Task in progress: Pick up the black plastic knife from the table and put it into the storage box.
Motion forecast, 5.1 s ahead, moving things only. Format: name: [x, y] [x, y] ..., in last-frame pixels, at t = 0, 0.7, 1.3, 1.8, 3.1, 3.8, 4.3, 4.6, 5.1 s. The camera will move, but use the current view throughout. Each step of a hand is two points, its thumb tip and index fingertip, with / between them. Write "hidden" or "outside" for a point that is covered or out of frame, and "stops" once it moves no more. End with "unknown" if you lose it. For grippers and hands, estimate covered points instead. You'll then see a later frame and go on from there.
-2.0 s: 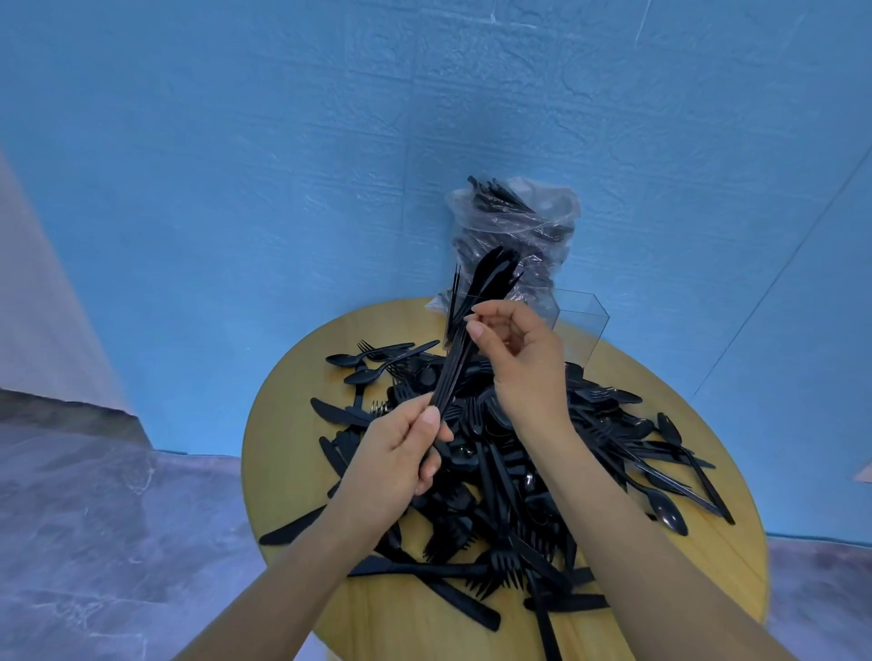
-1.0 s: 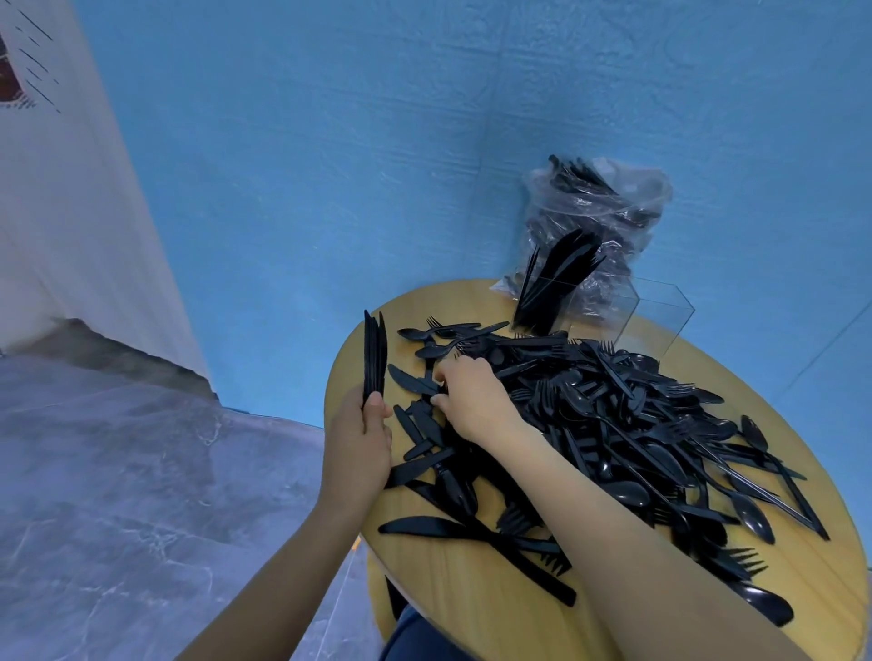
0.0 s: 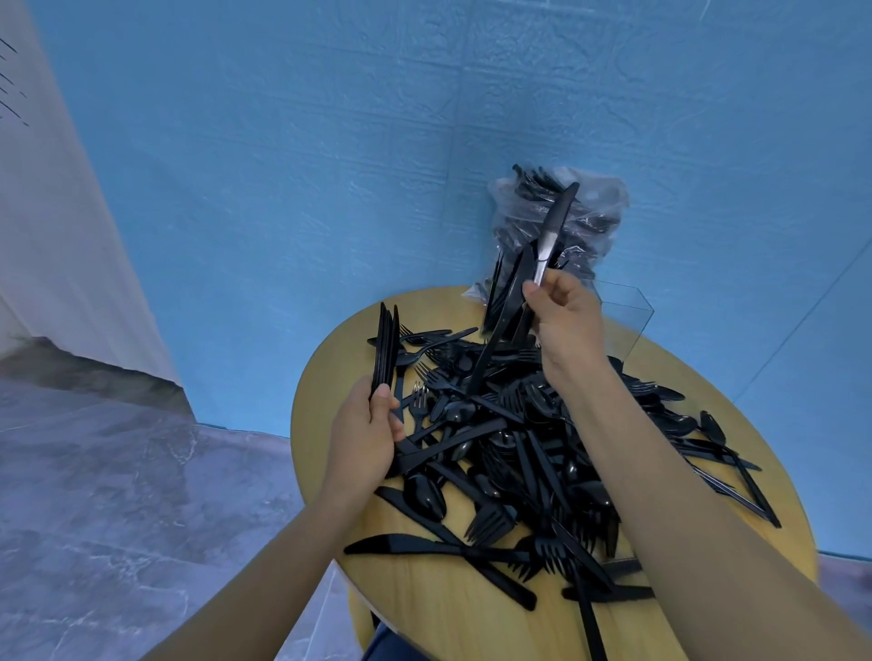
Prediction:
bundle of black plastic knives: [384, 361] [450, 343] [435, 341] [453, 372] [342, 432] [353, 416] [420, 405] stops
black plastic knife: [542, 262] [491, 301] [440, 344] hidden hidden hidden hidden hidden hidden
black plastic knife: [433, 548] [433, 548] [433, 548] [433, 548] [445, 518] [463, 461] [448, 437] [436, 437] [436, 433]
black plastic knife: [463, 551] [463, 551] [463, 551] [463, 551] [448, 524] [459, 479] [452, 450] [444, 447] [436, 445]
left hand: [378, 380]/[398, 399] [448, 362]/[469, 356] [438, 351]/[459, 343] [452, 394]/[468, 373] [340, 452]/[359, 468] [348, 438]/[366, 446] [415, 428]/[435, 421] [417, 425]/[435, 414] [426, 427]/[439, 404]
right hand: [524, 286]/[520, 282] [478, 315]/[470, 311] [447, 352]/[441, 326] [447, 287]/[457, 289] [447, 526]/[437, 501] [473, 480]/[464, 471] [435, 431]/[441, 427] [430, 428]/[435, 418] [423, 416]/[430, 415]

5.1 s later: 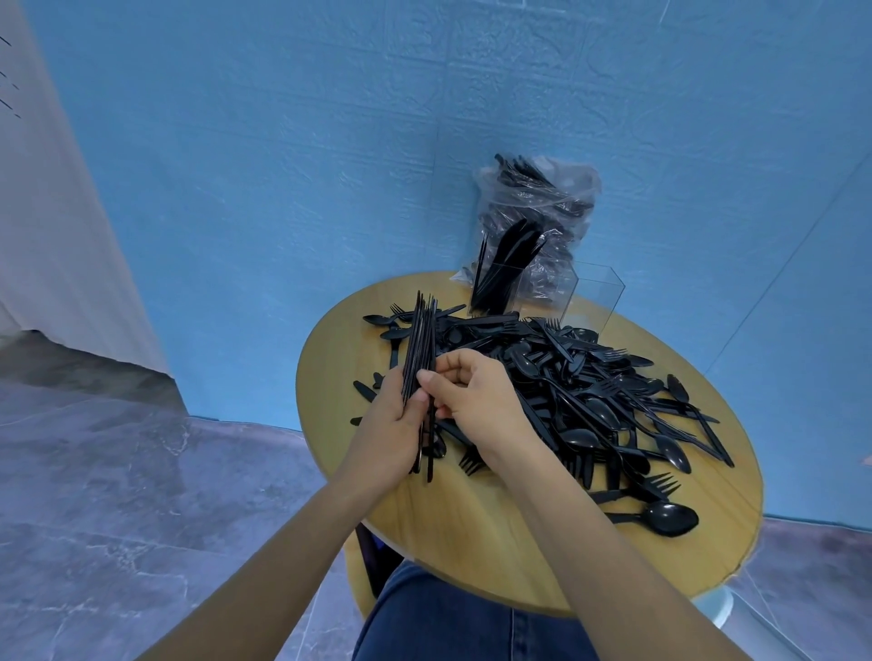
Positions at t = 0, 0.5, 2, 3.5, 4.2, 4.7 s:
bundle of black plastic knives: [418, 358] [427, 366] [333, 352] [343, 353] [431, 318] [438, 317]
black plastic knife: hidden hidden [406, 411] [431, 362] [459, 331] [491, 301]
left hand: [423, 379]/[433, 359] [427, 386]/[439, 368] [337, 369]/[347, 383] [349, 369]/[354, 384] [433, 339]/[437, 340] [445, 342]/[446, 344]
right hand: [419, 372]/[425, 371] [429, 359]/[432, 366] [406, 389]/[403, 383] [424, 362]/[422, 354] [449, 313]/[451, 319] [486, 299]/[470, 310]

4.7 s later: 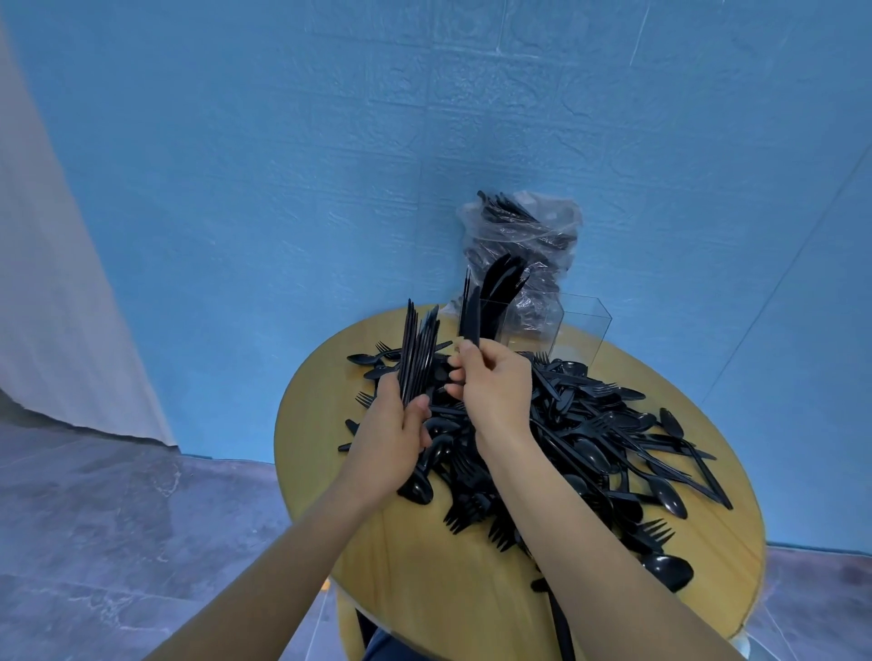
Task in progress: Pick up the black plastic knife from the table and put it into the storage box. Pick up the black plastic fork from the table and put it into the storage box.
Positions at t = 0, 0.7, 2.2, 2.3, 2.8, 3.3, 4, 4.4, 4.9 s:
bundle of black plastic knives: [416, 363] [442, 364] [525, 259] [516, 261] [498, 268] [485, 296] [492, 302] stops
black plastic knife: [470, 343] [456, 359] hidden hidden hidden hidden hidden hidden hidden
left hand: [423, 388]/[425, 389] [448, 387]/[455, 380] [456, 294]/[459, 280] [462, 298]/[469, 285] [462, 303]/[474, 293] [459, 304]/[473, 295] [458, 343]/[465, 326] [385, 456]/[384, 424] [454, 504]/[452, 454]
right hand: [465, 342]/[449, 354] [458, 367]/[440, 370] [539, 235]/[542, 254] [527, 236]/[536, 254] [503, 241]/[516, 254] [488, 251]/[487, 251] [522, 313]/[513, 303] [463, 440]/[459, 415] [494, 560]/[492, 505]

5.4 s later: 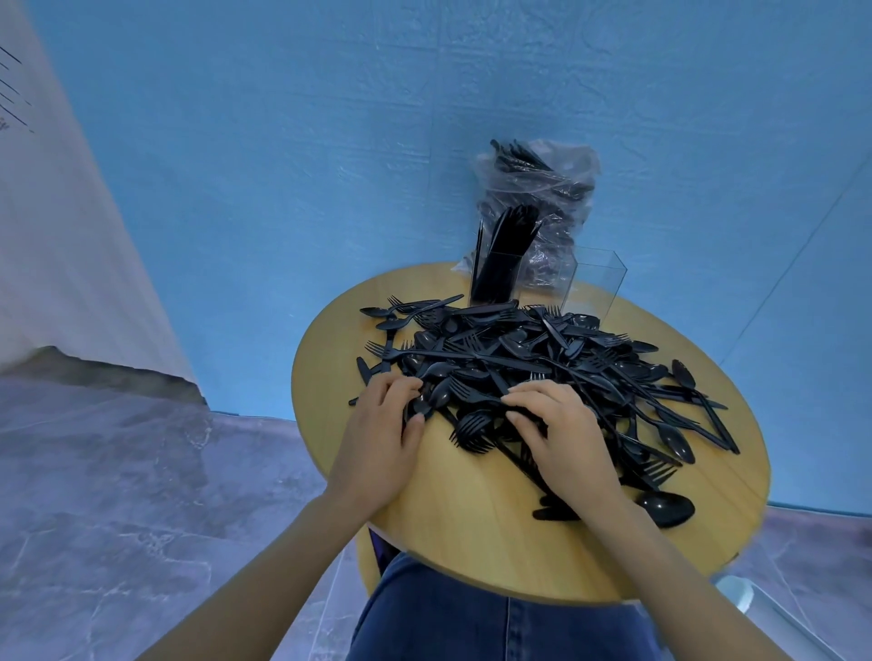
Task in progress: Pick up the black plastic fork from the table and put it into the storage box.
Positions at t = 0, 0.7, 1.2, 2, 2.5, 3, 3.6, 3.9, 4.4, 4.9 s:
small bunch of black plastic knives: hidden hidden hidden hidden [673, 393] [660, 390] [655, 375] [669, 329] [679, 299] [662, 331]
black plastic spoon: [703, 402] [703, 402] [703, 402] [703, 402] [704, 401] [728, 396] [738, 394] [691, 391] [687, 385] [687, 385]
left hand: [420, 408]/[424, 378] [485, 415]/[474, 385] [506, 440]/[511, 430] [546, 440]/[535, 415] [670, 397]/[678, 374] [685, 390]/[671, 370] [663, 363]/[660, 358] [678, 328]/[677, 329] [686, 301]/[701, 299] [653, 335]/[711, 323]
right hand: [510, 417]/[501, 402] [614, 467]/[613, 453] [584, 484]/[586, 460] [659, 453]/[644, 437] [725, 401]/[719, 390] [727, 398]/[731, 402] [737, 397]/[736, 402] [688, 392]/[696, 396] [734, 299]/[728, 287] [688, 293]/[691, 278]

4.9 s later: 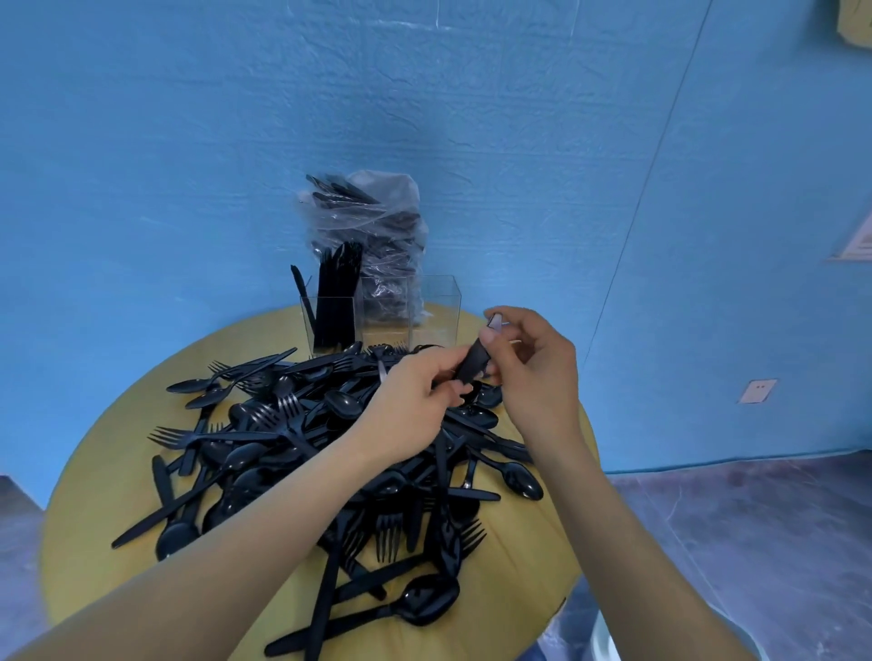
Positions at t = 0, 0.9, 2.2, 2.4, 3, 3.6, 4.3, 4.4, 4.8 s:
small bunch of black plastic knives: [463, 373] [287, 418] [265, 435] stops
black plastic spoon and knife: hidden hidden hidden hidden hidden hidden [372, 321] [390, 319] [417, 350]
left hand: [458, 378]/[501, 360] [277, 434]/[305, 430] [249, 450]/[274, 439] [250, 448]/[275, 439] [250, 450]/[276, 449] [253, 449]/[278, 442] [250, 450]/[275, 437] [251, 449]/[277, 436] [254, 451]/[277, 444]
right hand: [483, 328]/[481, 313] [406, 449]/[413, 413] [383, 388]/[367, 378] [361, 389]/[344, 390] [344, 385]/[341, 370] [329, 400]/[322, 385] [378, 302]/[363, 295] [404, 303]/[392, 292] [433, 341]/[423, 329]

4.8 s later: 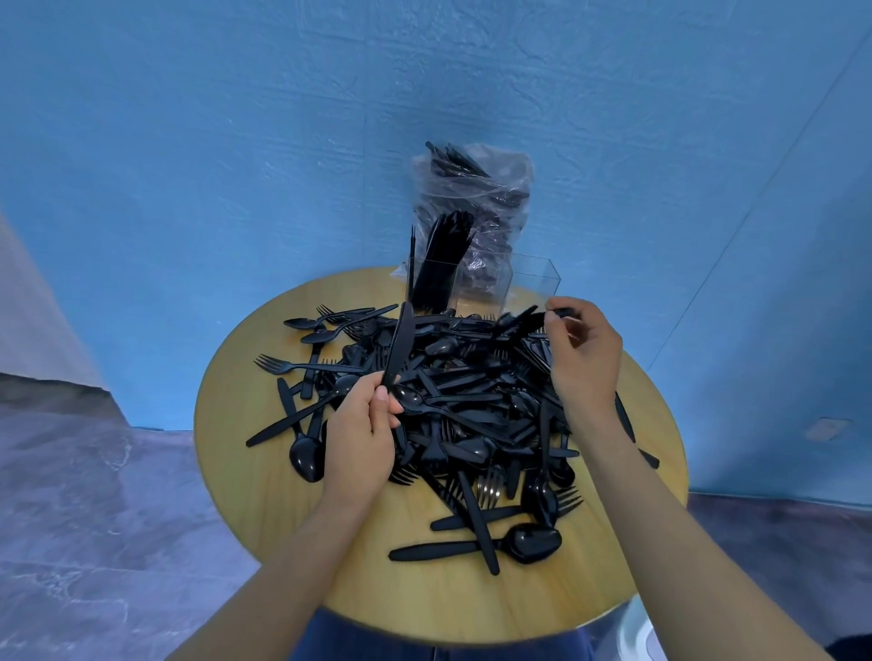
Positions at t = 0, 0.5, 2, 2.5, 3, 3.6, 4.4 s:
small bunch of black plastic knives: [391, 373] [408, 359] [478, 353] [409, 334] [395, 340] [402, 324] [466, 345]
black plastic spoon and knife: [534, 322] [551, 340] hidden hidden hidden hidden hidden
black plastic knife: hidden hidden hidden hidden [453, 367] [472, 297] [471, 339]
left hand: [379, 386]/[400, 384] [395, 370]/[417, 364] [466, 355]/[487, 345] [401, 342]/[419, 351] [383, 346]/[405, 353] [394, 331]/[412, 327] [454, 352]/[476, 352]
right hand: [551, 315]/[545, 303] [594, 329]/[587, 333] [522, 293]/[516, 275] [495, 319]/[483, 308] [456, 365]/[454, 363] [475, 308]/[473, 310] [484, 310]/[491, 283]

